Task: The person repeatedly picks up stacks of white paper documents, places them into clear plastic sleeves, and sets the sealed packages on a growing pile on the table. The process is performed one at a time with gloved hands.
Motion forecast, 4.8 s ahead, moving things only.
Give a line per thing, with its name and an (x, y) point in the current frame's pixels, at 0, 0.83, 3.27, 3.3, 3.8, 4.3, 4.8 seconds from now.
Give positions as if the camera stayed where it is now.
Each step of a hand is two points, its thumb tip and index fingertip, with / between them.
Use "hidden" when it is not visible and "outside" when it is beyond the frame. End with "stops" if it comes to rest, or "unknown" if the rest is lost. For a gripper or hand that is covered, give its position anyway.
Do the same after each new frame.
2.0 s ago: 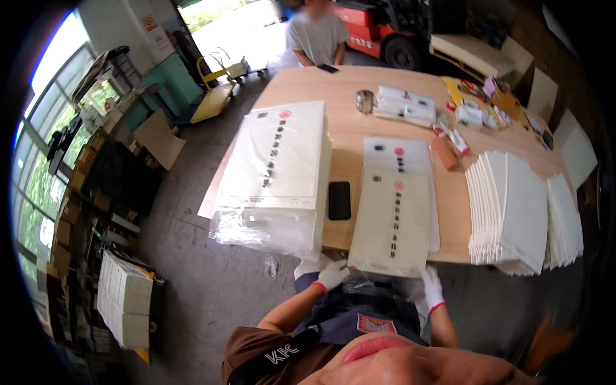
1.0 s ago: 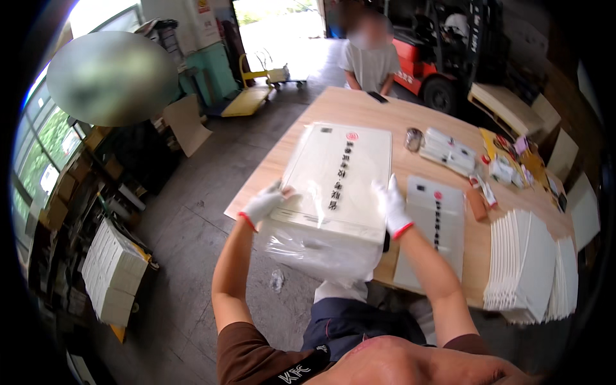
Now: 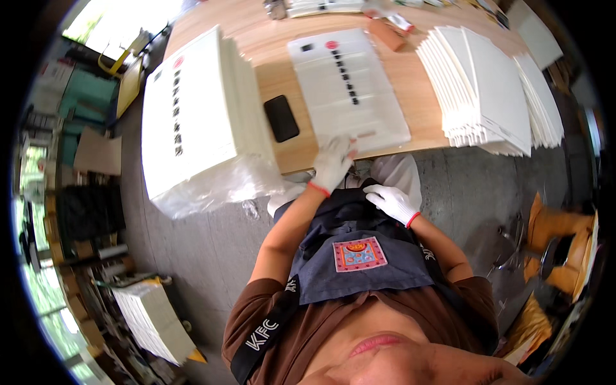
clear printed plastic sleeve: (346, 90) (351, 87) (394, 122) (395, 122) (381, 113) (399, 113) (358, 135)
bundle of white paper sheets: (499, 85) (499, 85) (461, 119) (460, 118) (388, 131) (380, 113) (357, 143)
left hand: (352, 155)/(351, 143) (354, 124)/(352, 126) (432, 164)/(434, 131) (426, 148)/(427, 120) (398, 153)/(405, 129) (433, 178)/(453, 175) (332, 203)/(334, 198)
right hand: (369, 196)/(368, 193) (427, 15)/outside (447, 152)/(451, 146) (448, 154)/(452, 148) (425, 166)/(431, 162) (387, 135)/(386, 124) (402, 181)/(410, 183)

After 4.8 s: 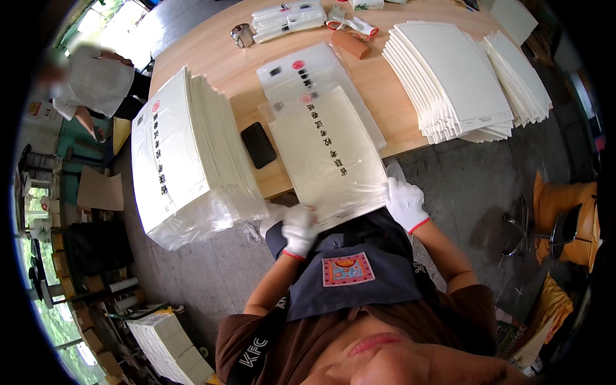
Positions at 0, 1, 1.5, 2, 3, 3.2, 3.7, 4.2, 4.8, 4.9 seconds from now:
clear printed plastic sleeve: (327, 152) (322, 153) (289, 139) (165, 156) stops
bundle of white paper sheets: (329, 159) (320, 144) (283, 128) (163, 146) stops
clear printed plastic sleeve: (303, 73) (303, 73) (303, 73) (303, 73) (303, 73) (326, 111) (352, 136) (348, 111) (337, 105) (350, 121)
bundle of white paper sheets: (454, 72) (454, 72) (454, 72) (454, 72) (454, 72) (454, 72) (454, 72) (459, 75) (410, 124) (422, 124)
left hand: (318, 220)/(318, 215) (294, 238)/(293, 231) (282, 203)/(276, 201) (151, 229)/(153, 224) (330, 123)/(329, 129) (309, 91)/(309, 89) (399, 188)/(413, 182) (372, 130)/(378, 120) (379, 131)/(382, 119) (397, 163)/(396, 128)
right hand: (383, 188)/(393, 189) (389, 226)/(396, 229) (334, 182)/(324, 179) (208, 169)/(229, 170) (338, 131)/(345, 140) (350, 134)/(353, 135) (346, 147)/(350, 145) (457, 132)/(462, 114) (451, 160)/(446, 148) (427, 164)/(426, 141)

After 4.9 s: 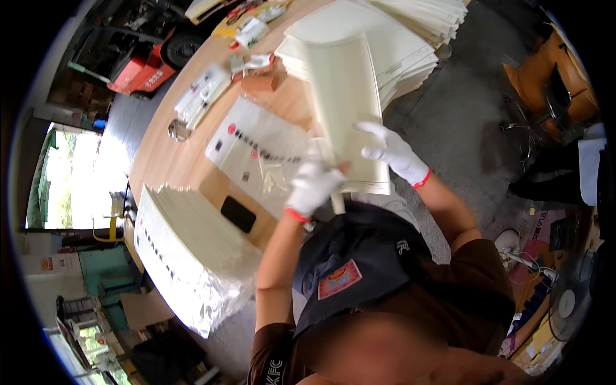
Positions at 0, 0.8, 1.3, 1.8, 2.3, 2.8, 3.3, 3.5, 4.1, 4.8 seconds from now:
clear printed plastic sleeve: (277, 162) (237, 188) (263, 187) (286, 202) (301, 216) (286, 189) (204, 235) (157, 263) (171, 261) (171, 261)
bundle of white paper sheets: (346, 116) (330, 192) (280, 184) (296, 204) (300, 210) (282, 180) (199, 222) (151, 254) (168, 254) (168, 254)
clear printed plastic sleeve: (241, 140) (241, 140) (241, 140) (241, 140) (241, 140) (241, 140) (241, 140) (241, 140) (241, 140) (248, 169)
left hand: (341, 167)/(324, 137) (322, 232)/(322, 218) (308, 201)/(309, 194) (328, 252)/(316, 244) (322, 290)/(319, 293) (297, 267)/(292, 268) (209, 311)/(209, 300) (170, 333)/(173, 326) (298, 195)/(293, 190) (243, 156)/(243, 153)
right hand: (363, 153)/(356, 130) (347, 187)/(346, 186) (328, 210)/(317, 196) (343, 192)/(343, 176) (385, 238)/(395, 234) (363, 197)/(372, 197) (263, 224)/(262, 228) (199, 254)/(214, 248) (312, 239)/(320, 239) (314, 159)/(323, 162)

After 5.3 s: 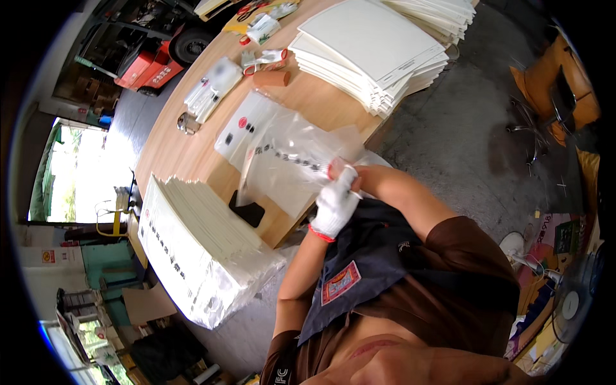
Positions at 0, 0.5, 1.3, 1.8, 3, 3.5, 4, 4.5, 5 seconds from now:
clear printed plastic sleeve: (298, 162) (286, 145) (292, 170) (257, 184) (301, 207) (297, 182) (242, 210) (173, 249) (176, 256)
bundle of white paper sheets: (371, 38) (376, 36) (356, 109) (348, 177) (305, 208) (294, 175) (237, 200) (169, 243) (172, 249)
left hand: (354, 180)/(356, 168) (332, 134)/(330, 123) (372, 178)/(348, 139) (315, 199)/(311, 182) (321, 276)/(319, 279) (323, 265)/(319, 267) (277, 255)/(270, 260) (215, 315)/(218, 310) (311, 174)/(308, 173)
right hand: (316, 173)/(320, 171) (390, 83)/(392, 76) (367, 147)/(369, 130) (360, 175)/(367, 168) (389, 217)/(397, 212) (391, 212)/(397, 208) (310, 202)/(302, 201) (219, 260)/(241, 252) (331, 221)/(337, 228)

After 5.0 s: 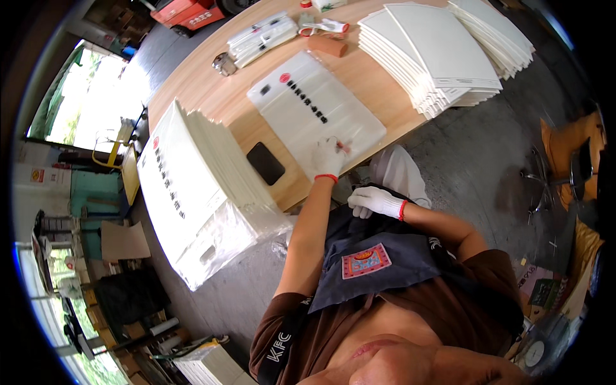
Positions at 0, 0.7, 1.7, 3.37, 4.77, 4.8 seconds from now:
clear printed plastic sleeve: (316, 113) (326, 116) (330, 114) (330, 121) (330, 157) (330, 157)
bundle of white paper sheets: (443, 46) (443, 46) (448, 47) (347, 135) (327, 147) (326, 148)
left hand: (342, 149)/(339, 146) (308, 112)/(306, 109) (378, 119)/(380, 111) (377, 173)/(386, 162) (320, 246)/(317, 246) (315, 241)/(311, 241)
right hand: (352, 199)/(355, 208) (368, 144)/(371, 153) (439, 87)/(444, 82) (350, 143)/(348, 135) (408, 211)/(413, 211) (406, 200)/(410, 201)

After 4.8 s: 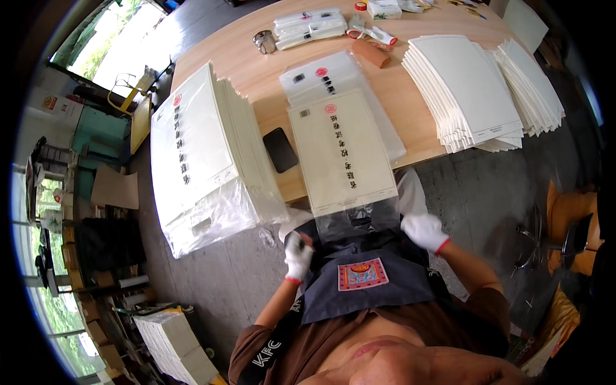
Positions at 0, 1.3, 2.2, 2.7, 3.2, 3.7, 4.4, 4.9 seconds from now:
clear printed plastic sleeve: (345, 162) (192, 154) stops
bundle of white paper sheets: (344, 152) (193, 143) stops
clear printed plastic sleeve: (324, 77) (324, 77) (398, 120) (461, 143) (443, 127) (470, 133) (399, 129) (468, 148)
bundle of white paper sheets: (466, 86) (466, 86) (466, 86) (466, 86) (470, 86) (443, 134) (391, 151) (365, 145)
left hand: (308, 239)/(305, 238) (321, 194)/(320, 189) (325, 104)/(323, 101) (417, 195)/(428, 189) (387, 145)/(390, 139) (400, 135)/(403, 131) (330, 101)/(340, 88) (393, 191)/(413, 183)
right hand: (406, 223)/(410, 224) (341, 216)/(344, 223) (380, 155)/(382, 161) (381, 163)/(382, 163) (471, 142)/(476, 125) (462, 170)/(469, 157) (431, 190)/(438, 185) (376, 175)/(373, 169)

